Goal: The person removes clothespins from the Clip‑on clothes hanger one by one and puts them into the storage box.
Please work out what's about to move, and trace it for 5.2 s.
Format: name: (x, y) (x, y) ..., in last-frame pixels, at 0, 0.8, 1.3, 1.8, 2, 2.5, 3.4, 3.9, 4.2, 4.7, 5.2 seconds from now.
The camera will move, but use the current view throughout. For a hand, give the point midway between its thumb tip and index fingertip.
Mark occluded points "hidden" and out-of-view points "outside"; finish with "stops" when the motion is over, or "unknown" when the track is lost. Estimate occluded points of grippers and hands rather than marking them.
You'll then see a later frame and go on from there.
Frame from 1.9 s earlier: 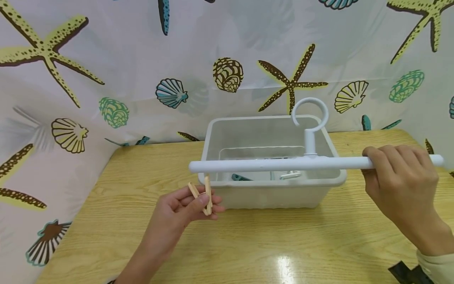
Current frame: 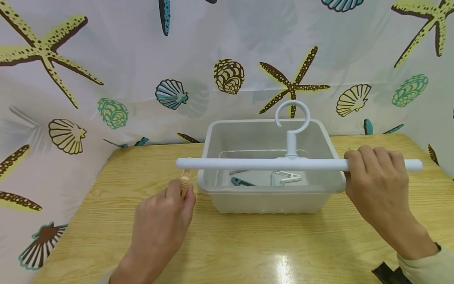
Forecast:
white clip-on clothes hanger: (294, 164) (298, 160) (303, 159) (307, 161) (307, 162) (309, 163) (307, 167) (307, 169) (307, 170) stops
pale yellow clothespin: (185, 184) (182, 187) (176, 184) (171, 174) (173, 169) (179, 164) (185, 158) (190, 154) (195, 149) (199, 144) (205, 139)
left hand: (179, 189) (175, 190) (170, 188) (165, 179) (168, 174) (173, 169) (176, 165) (179, 162) (183, 158) (189, 150) (194, 145)
right hand: (327, 155) (330, 154) (334, 154) (339, 154) (339, 155) (340, 156) (339, 160) (339, 161) (339, 162) (340, 164) (338, 166)

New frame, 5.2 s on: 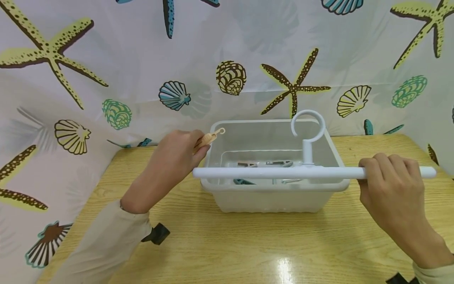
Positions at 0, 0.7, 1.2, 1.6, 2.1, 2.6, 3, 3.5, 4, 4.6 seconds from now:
white clip-on clothes hanger: (309, 172) (305, 181) (303, 184) (302, 186) (300, 189) (300, 189) (299, 190) (299, 190) (299, 190) (295, 198)
pale yellow clothespin: (208, 139) (218, 140) (226, 142) (230, 141) (233, 141) (237, 139) (240, 138) (235, 181) stops
left hand: (197, 145) (204, 148) (211, 149) (213, 150) (215, 149) (219, 147) (222, 145) (220, 147) (219, 171) (215, 199)
right hand: (339, 165) (334, 172) (332, 175) (330, 177) (329, 178) (329, 179) (328, 180) (328, 180) (328, 180) (327, 188)

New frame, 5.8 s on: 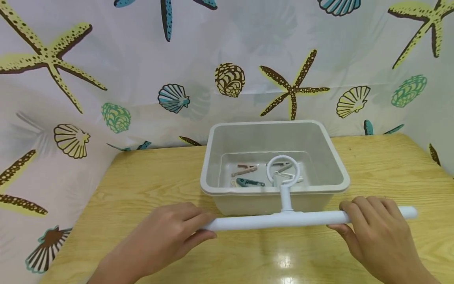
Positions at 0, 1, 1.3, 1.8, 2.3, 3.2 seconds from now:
white clip-on clothes hanger: (288, 219) (284, 249) (284, 257) (281, 265) (280, 264) (277, 262)
left hand: (207, 220) (205, 250) (207, 257) stops
right hand: (316, 208) (309, 235) (308, 242) (305, 254) (300, 254) (300, 252)

